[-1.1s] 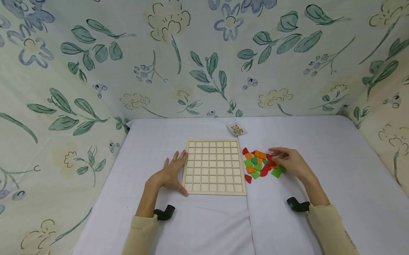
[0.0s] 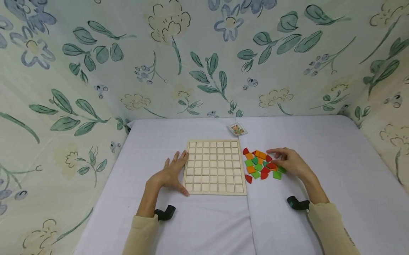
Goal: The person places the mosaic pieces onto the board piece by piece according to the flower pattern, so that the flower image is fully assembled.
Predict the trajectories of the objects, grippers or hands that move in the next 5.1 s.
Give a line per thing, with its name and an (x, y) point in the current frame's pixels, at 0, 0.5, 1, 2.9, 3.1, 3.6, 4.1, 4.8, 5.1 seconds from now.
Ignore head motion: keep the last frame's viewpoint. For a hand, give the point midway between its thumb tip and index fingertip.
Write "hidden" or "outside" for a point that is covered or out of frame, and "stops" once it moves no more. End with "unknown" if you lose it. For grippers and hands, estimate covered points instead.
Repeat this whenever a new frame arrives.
red quarter-circle mosaic piece: (268, 158) (267, 159) (268, 158) (222, 150) stops
right hand: (274, 157) (274, 160) (273, 159) (227, 151) (226, 151) (225, 150) (225, 151) (228, 149) (242, 145)

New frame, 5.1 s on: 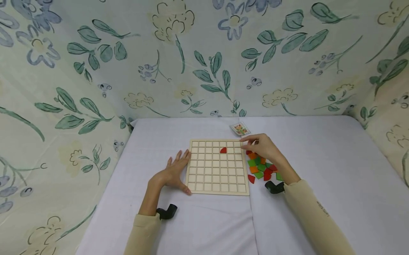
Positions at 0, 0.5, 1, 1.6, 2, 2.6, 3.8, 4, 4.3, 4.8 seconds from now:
right hand: (245, 144) (267, 149) (265, 154) (263, 153) (265, 153) (261, 152) stops

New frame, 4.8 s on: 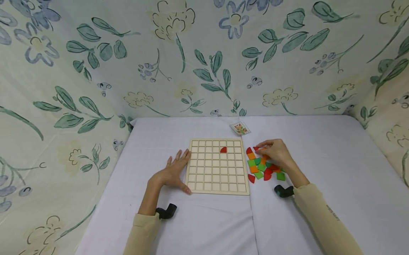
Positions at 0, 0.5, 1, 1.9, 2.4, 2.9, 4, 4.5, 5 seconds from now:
red triangle mosaic piece: (256, 148) (242, 146) (219, 148) stops
right hand: (261, 150) (246, 147) (222, 150) (220, 150) (219, 149) (219, 149) (253, 146) (258, 149) (253, 148)

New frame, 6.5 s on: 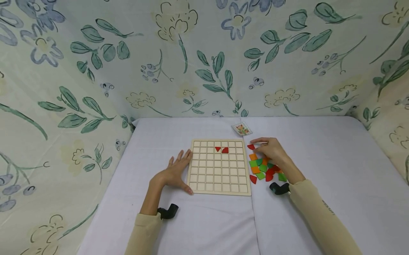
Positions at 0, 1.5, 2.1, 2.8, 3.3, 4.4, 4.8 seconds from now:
red quarter-circle mosaic piece: (251, 147) (250, 147) (251, 147) (251, 147) (251, 147) (243, 144) (222, 146)
right hand: (256, 147) (255, 147) (253, 148) (256, 147) (255, 147) (246, 144) (224, 148)

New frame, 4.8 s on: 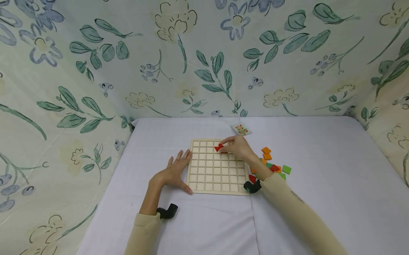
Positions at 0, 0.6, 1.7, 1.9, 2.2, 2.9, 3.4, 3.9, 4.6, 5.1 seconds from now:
red quarter-circle mosaic piece: (221, 146) (210, 150) stops
right hand: (223, 148) (213, 151) (212, 151) (213, 149) (221, 148) (261, 148) (273, 150) (270, 149) (265, 148) (265, 149)

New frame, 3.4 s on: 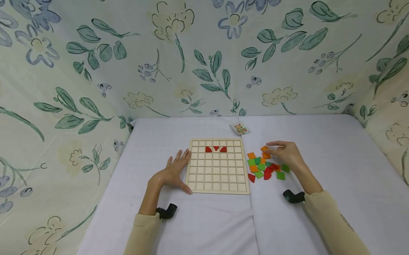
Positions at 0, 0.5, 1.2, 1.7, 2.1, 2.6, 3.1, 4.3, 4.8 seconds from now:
orange square mosaic piece: (265, 149) (262, 148) (259, 146) (259, 147) (259, 147) (243, 147) (226, 154) stops
right hand: (272, 148) (269, 148) (264, 147) (264, 148) (264, 147) (246, 147) (229, 156) stops

